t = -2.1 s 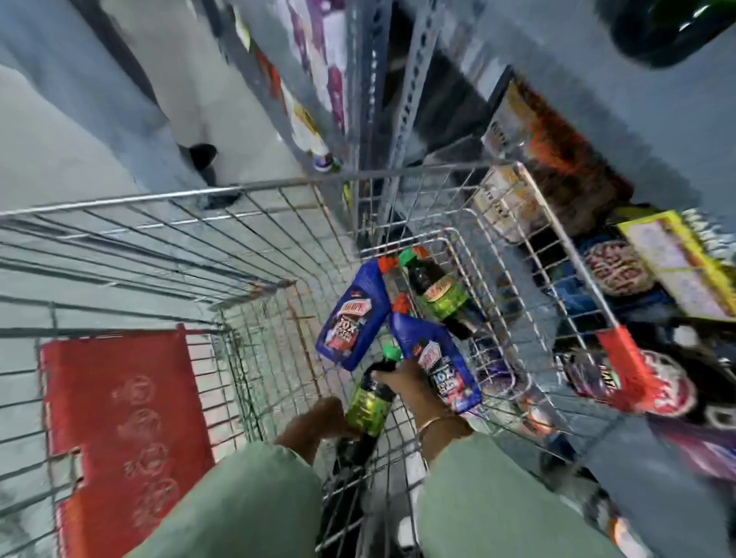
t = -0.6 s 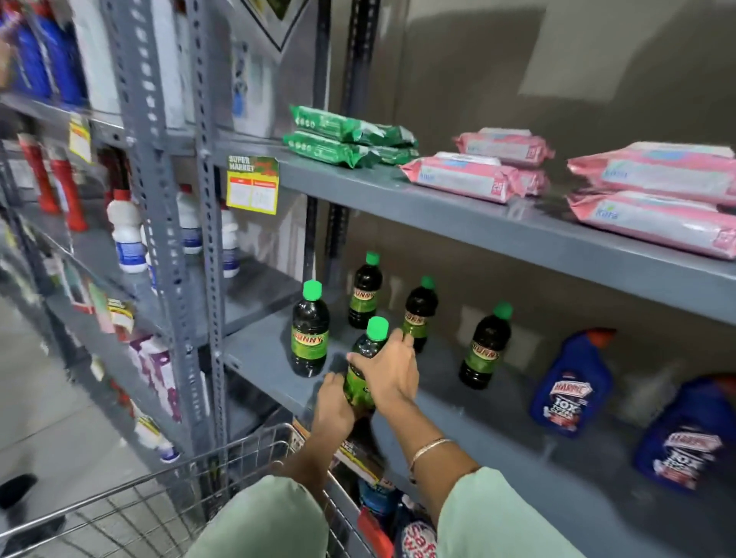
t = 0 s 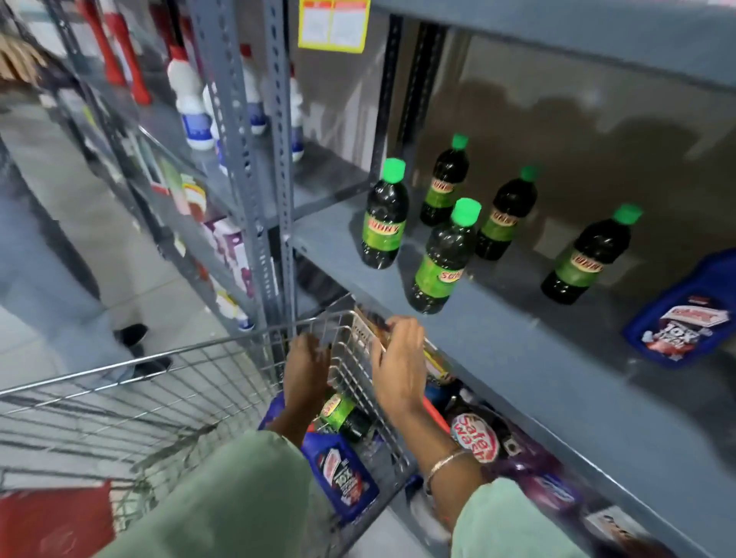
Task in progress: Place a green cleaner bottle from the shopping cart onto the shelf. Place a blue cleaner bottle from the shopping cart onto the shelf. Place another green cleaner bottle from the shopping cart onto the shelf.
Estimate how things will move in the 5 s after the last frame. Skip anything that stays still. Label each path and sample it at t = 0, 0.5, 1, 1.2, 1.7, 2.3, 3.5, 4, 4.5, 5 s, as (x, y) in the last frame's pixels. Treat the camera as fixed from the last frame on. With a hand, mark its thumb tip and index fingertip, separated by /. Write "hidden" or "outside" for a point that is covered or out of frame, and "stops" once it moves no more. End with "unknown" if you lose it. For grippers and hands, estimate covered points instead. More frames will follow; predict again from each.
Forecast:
blue Harpic bottle with orange cap: (340, 472) (337, 474) (326, 458) (330, 406) (515, 297) (640, 373) hidden (643, 376) stops
dark cleaner bottle with green cap and label: (343, 414) (343, 414) (343, 414) hidden hidden hidden (324, 423) (333, 378) (412, 283) (526, 307)
left hand: (329, 357)/(319, 359) (316, 461)/(311, 470) (313, 437)/(313, 435) (318, 390)/(318, 390) (545, 304)/(542, 291) (714, 400)/(699, 366) (322, 395)/(309, 404) (339, 350)/(330, 352) (433, 263)/(408, 256) (563, 310)/(529, 270)
right hand: (371, 338)/(380, 332) (335, 464)/(346, 458) (322, 463)/(340, 438) (330, 421)/(345, 393) (539, 342)/(564, 301) (691, 429)/(714, 401) (322, 433)/(337, 419) (327, 395)/(346, 384) (399, 326)/(428, 305) (492, 343)/(522, 324)

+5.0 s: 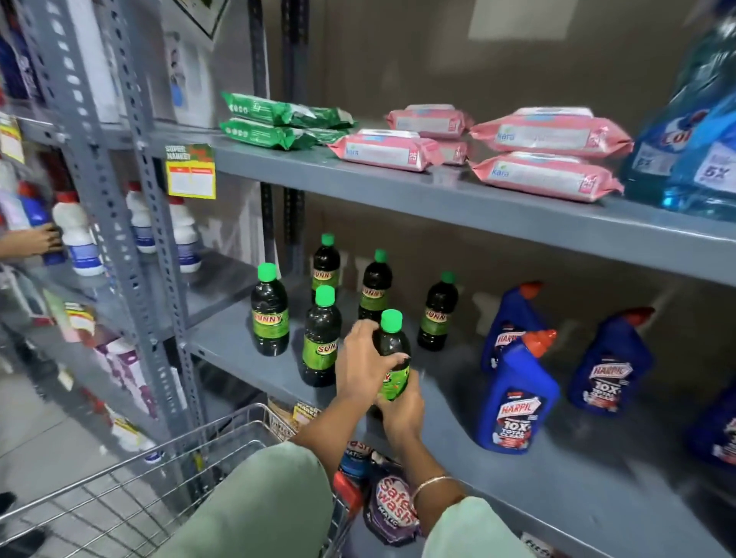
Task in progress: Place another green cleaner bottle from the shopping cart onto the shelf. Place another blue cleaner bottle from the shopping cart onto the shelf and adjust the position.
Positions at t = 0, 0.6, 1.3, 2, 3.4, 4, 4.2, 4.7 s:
blue Harpic bottle with orange cap: (516, 397) (516, 397) (516, 397) (516, 397) (516, 397) (516, 397) (516, 397) (497, 394)
blue Harpic bottle with orange cap: outside outside outside (272, 422) (619, 444) (654, 464) (664, 469) (660, 477)
left hand: (407, 355)/(379, 330) (187, 464)/(186, 482) outside (273, 469)/(259, 449) (599, 499)/(577, 465) (622, 515)/(604, 480) (615, 514)/(596, 483) (495, 449)/(483, 420)
right hand: (371, 397)/(394, 374) (253, 454)/(276, 437) outside (278, 435)/(296, 407) (626, 502)/(636, 471) (649, 523)/(662, 494) (649, 529)/(698, 526) (509, 456)/(523, 421)

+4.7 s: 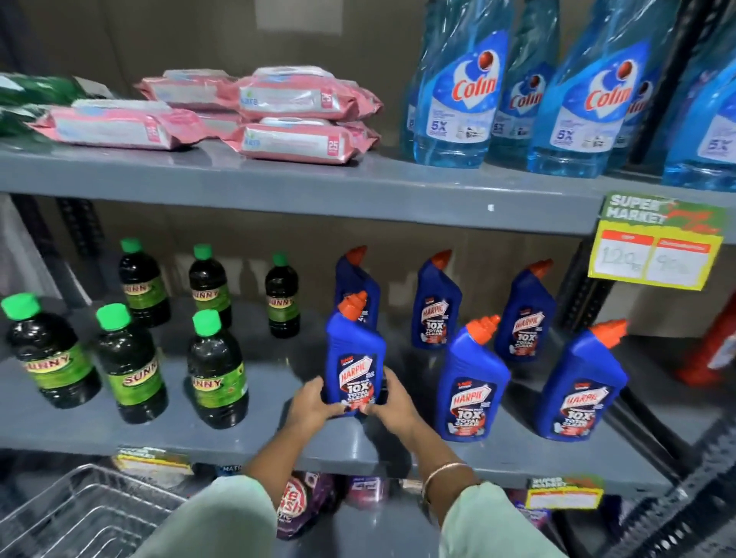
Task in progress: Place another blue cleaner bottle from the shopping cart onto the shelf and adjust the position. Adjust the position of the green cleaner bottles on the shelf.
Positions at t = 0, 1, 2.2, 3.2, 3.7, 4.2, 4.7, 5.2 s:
dark cleaner bottle with green cap and label: (130, 366) (130, 366) (130, 366) (130, 366) (150, 358) (157, 356) stops
blue Harpic bottle with orange cap: (353, 359) (351, 377) stops
dark cleaner bottle with green cap and label: (216, 373) (216, 373) (216, 373) (216, 373) (243, 367) stops
left hand: (348, 413)/(338, 389) (352, 457)/(337, 442) (291, 444)/(283, 448) (212, 396)/(188, 380) (157, 403)/(139, 380) (160, 403)/(140, 390) (165, 402)/(143, 389) (163, 403)/(145, 387)
right hand: (362, 415)/(373, 377) (432, 437)/(444, 457) (368, 466)/(380, 455) (237, 420)/(274, 391) (225, 415)/(265, 394) (232, 413)/(267, 386) (236, 414)/(263, 383) (236, 414)/(262, 383)

